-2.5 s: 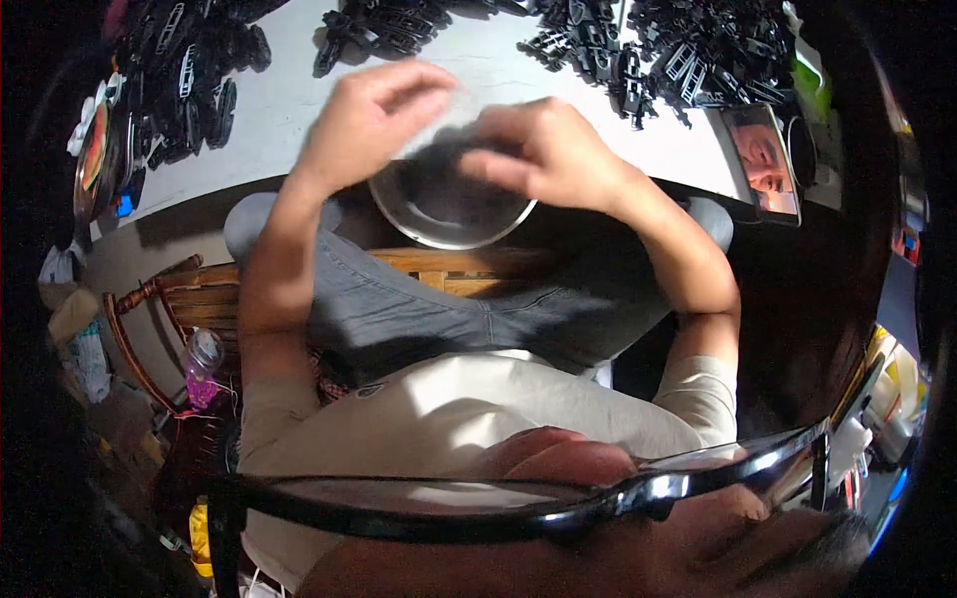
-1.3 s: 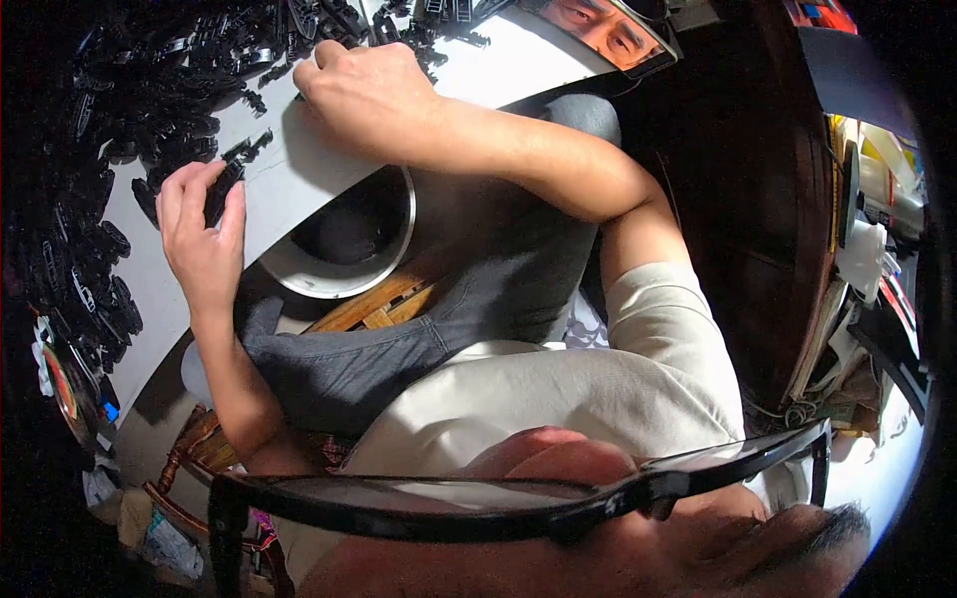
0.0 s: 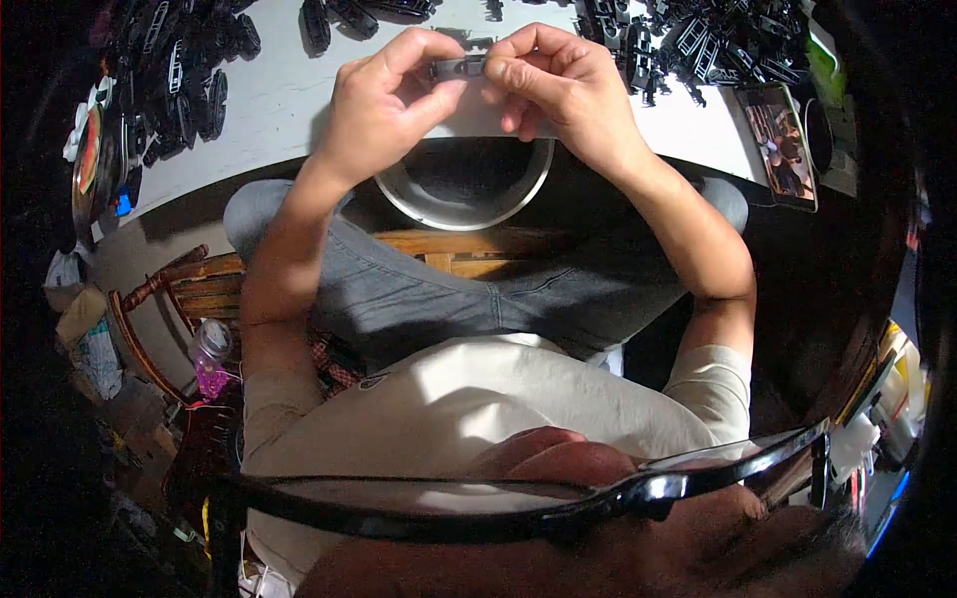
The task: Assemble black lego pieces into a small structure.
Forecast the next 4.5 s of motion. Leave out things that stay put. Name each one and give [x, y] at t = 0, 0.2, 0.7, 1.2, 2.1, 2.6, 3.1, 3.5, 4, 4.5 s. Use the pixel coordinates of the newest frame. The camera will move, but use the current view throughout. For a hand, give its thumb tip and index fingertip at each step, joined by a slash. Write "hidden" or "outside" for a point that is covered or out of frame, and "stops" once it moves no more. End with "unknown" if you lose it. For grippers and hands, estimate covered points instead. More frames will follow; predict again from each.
black oblong plastic shell: [453, 69] [456, 66] [447, 98] hidden hidden hidden hidden hidden hidden hidden
black oblong plastic shell: hidden hidden [393, 1] [415, 6] [434, 37] [455, 56] [439, 54] [440, 66] [427, 62] hidden
small black plastic insert: [474, 44] [474, 44] [474, 44] [485, 40] [499, 42] [500, 64] [464, 52] hidden hidden hidden
left hand: [458, 85]/[456, 54] [462, 84]/[457, 55] [453, 115]/[461, 87] [407, 22]/outside [436, 59]/[442, 25] [451, 75]/[462, 42] [425, 73]/[434, 40] [433, 79]/[439, 44] [423, 73]/[432, 50] [360, 61]/[377, 37]
right hand: [497, 65]/[490, 70] [500, 65]/[495, 74] [473, 125]/[488, 106] [491, 57]/[500, 41] [510, 68]/[517, 55] [501, 86]/[489, 53] [468, 75]/[468, 48] [468, 64]/[476, 60] [467, 67]/[492, 48] [459, 157]/[474, 130]

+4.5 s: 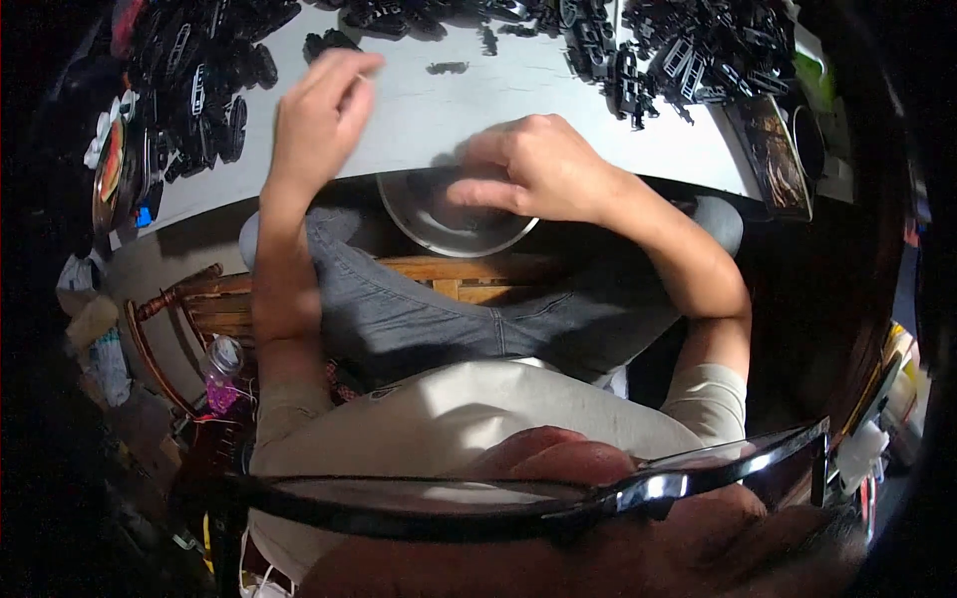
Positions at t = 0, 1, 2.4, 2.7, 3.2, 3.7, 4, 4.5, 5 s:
black oblong plastic shell: [316, 49] [418, 74] [422, 113] hidden hidden hidden hidden hidden hidden
small black plastic insert: [447, 67] [466, 77] hidden hidden hidden hidden hidden hidden hidden
black oblong plastic shell: hidden [311, 48] [311, 48] [311, 48] [322, 61] [409, 56] [429, 68] [423, 77] [432, 88]
small black plastic insert: hidden hidden hidden hidden hidden [510, 48] [485, 59] [475, 70] [460, 85]
left hand: [367, 95]/[382, 72] [411, 88]/[406, 65] [434, 127]/[451, 103] [358, 80]/[371, 56] [310, 68]/[315, 40] [393, 75]/[387, 45] [416, 86]/[413, 55] [426, 96]/[423, 64] [438, 105]/[443, 78]
right hand: [458, 186]/[473, 160] [478, 96]/[475, 81] [456, 138]/[461, 118] [455, 178]/[464, 153] [484, 49]/[490, 39] [517, 46]/[505, 40] [508, 47]/[492, 57] [494, 65]/[477, 75] [473, 88]/[465, 91]

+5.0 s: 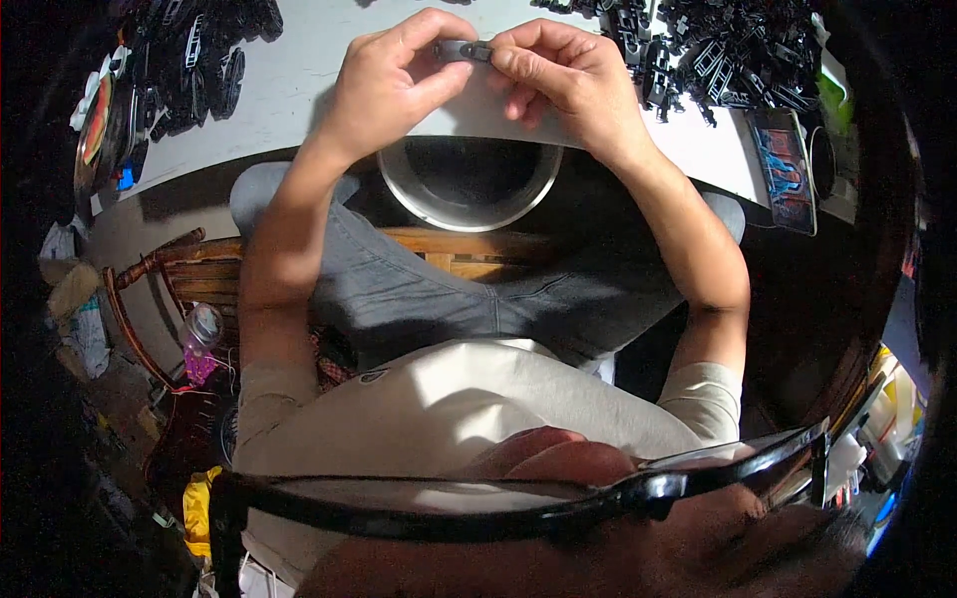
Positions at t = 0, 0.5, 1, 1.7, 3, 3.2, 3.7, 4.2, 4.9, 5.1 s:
black oblong plastic shell: hidden hidden hidden [381, 2] [438, 38] [445, 40] [468, 63] [480, 55] hidden hidden
small black plastic insert: hidden hidden hidden [531, 15] [494, 42] [491, 44] hidden hidden hidden hidden
black oblong plastic shell: hidden hidden hidden hidden [378, 2] [378, 2] [378, 2] [378, 2] [387, 5] [406, 18]
left hand: [458, 71]/[467, 44] [469, 70]/[472, 51] [414, 10]/outside [360, 5]/outside [457, 59]/[464, 26] [463, 65]/[473, 32] [480, 83]/[492, 48] [467, 75]/[485, 56] [382, 12]/outside [392, 25]/[389, 1]
right hand: [501, 57]/[491, 60] [497, 61]/[513, 44] [479, 143]/[488, 112] [542, 30]/[555, 26] [518, 42]/[497, 44] [512, 45]/[493, 50] [501, 58]/[496, 66] [490, 72]/[505, 63] [587, 49]/[609, 53] [592, 48]/[600, 50]

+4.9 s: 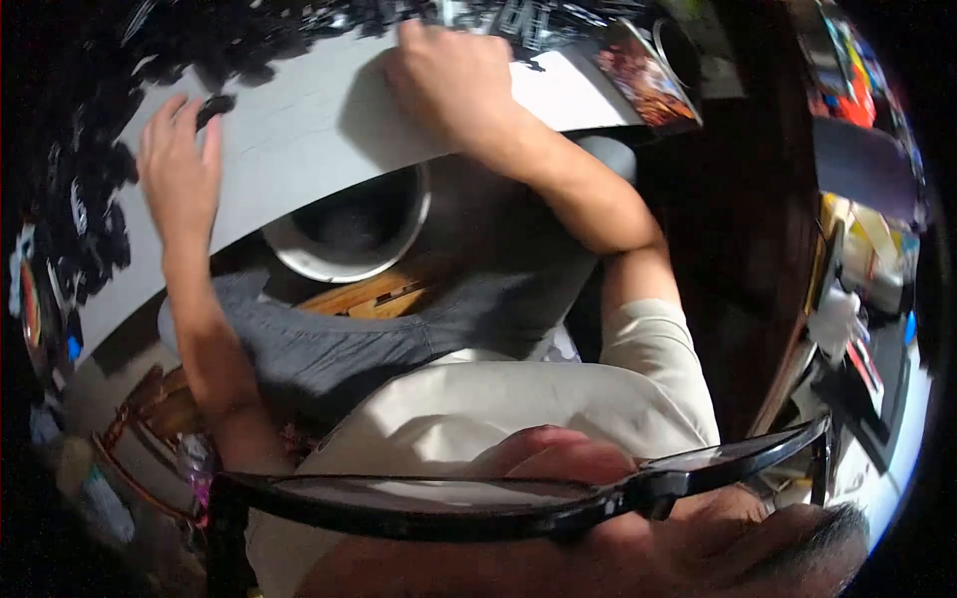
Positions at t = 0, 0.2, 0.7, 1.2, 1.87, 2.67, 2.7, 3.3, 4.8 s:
black oblong plastic shell: [212, 109] [230, 115] [266, 120] [270, 119] [271, 139] [274, 162] [272, 163] [292, 149] hidden
small black plastic insert: hidden hidden [359, 76] [344, 91] [318, 117] hidden hidden hidden hidden
left hand: [214, 115]/[201, 92] [225, 123]/[215, 103] [265, 131]/[247, 123] [289, 122]/[271, 101] [306, 145]/[306, 111] [293, 160]/[302, 121] [292, 163]/[300, 122] [301, 155]/[309, 117] [310, 112]/[313, 94]
right hand: [401, 62]/[424, 55] [403, 59]/[412, 57] [386, 79]/[389, 71] [371, 123]/[357, 108] [338, 130]/[332, 115] [336, 161]/[309, 142] [332, 161]/[299, 142] [307, 134]/[312, 142] [412, 106]/[453, 89]

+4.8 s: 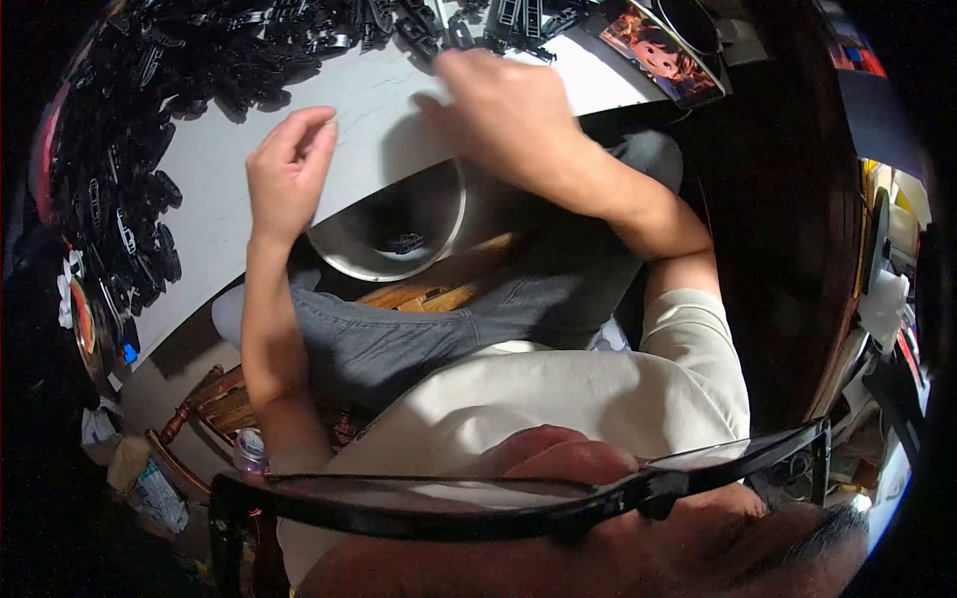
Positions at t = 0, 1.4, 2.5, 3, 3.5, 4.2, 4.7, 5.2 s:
black oblong plastic shell: hidden [360, 96] [369, 125] [342, 122] [334, 142] [353, 137] hidden hidden
small black plastic insert: hidden [409, 71] [407, 107] hidden hidden hidden hidden hidden
left hand: [328, 129]/[328, 112] [363, 111]/[357, 83] [395, 131]/[390, 99] [359, 125]/[358, 96] [357, 137]/[357, 111] [355, 149]/[361, 117] [357, 152]/[370, 128] [442, 61]/[416, 39]
right hand: [419, 112]/[457, 89] [429, 99]/[432, 81] [421, 102]/[407, 106] [366, 124]/[364, 102] [341, 113]/[356, 119] [363, 135]/[387, 113] [383, 189]/[400, 166] [399, 153]/[414, 134]

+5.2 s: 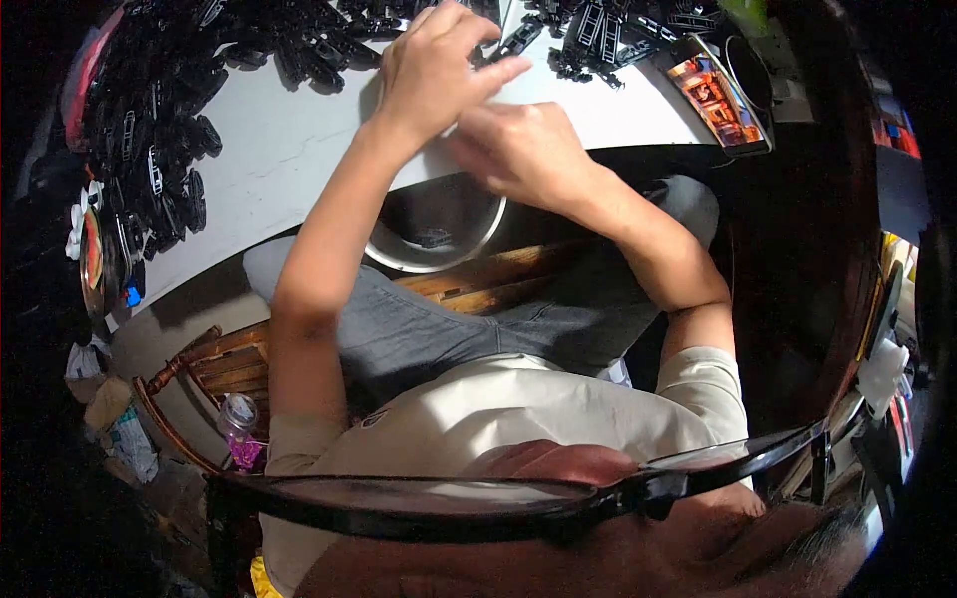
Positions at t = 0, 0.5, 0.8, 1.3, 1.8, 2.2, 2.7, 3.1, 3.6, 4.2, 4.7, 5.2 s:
black oblong plastic shell: hidden [444, 25] [412, 55] [435, 65] [432, 69] [442, 68] [447, 78] [439, 93] [443, 87] [446, 88] [443, 98] [419, 175]
small black plastic insert: hidden [472, 60] [478, 61] [488, 62] [490, 57] [498, 59] [481, 73] hidden hidden hidden hidden hidden
left hand: [517, 65]/[495, 38] [430, 46]/[419, 30] [403, 71]/[394, 54] [418, 77]/[412, 62] [415, 81]/[408, 65] [430, 88]/[426, 59] [442, 95]/[436, 68] [440, 103]/[433, 80] [444, 96]/[452, 67] [456, 106]/[464, 77] [437, 104]/[450, 78] [411, 56]/[423, 20]
right hand: [460, 146]/[477, 130] [473, 82]/[485, 56] [490, 79]/[473, 54] [498, 74]/[505, 65] [503, 71]/[510, 61] [512, 39]/[506, 58] [497, 63]/[485, 73] [452, 111]/[468, 100] [488, 64]/[481, 70] [481, 84]/[480, 89] [453, 112]/[468, 104] [449, 199]/[460, 165]

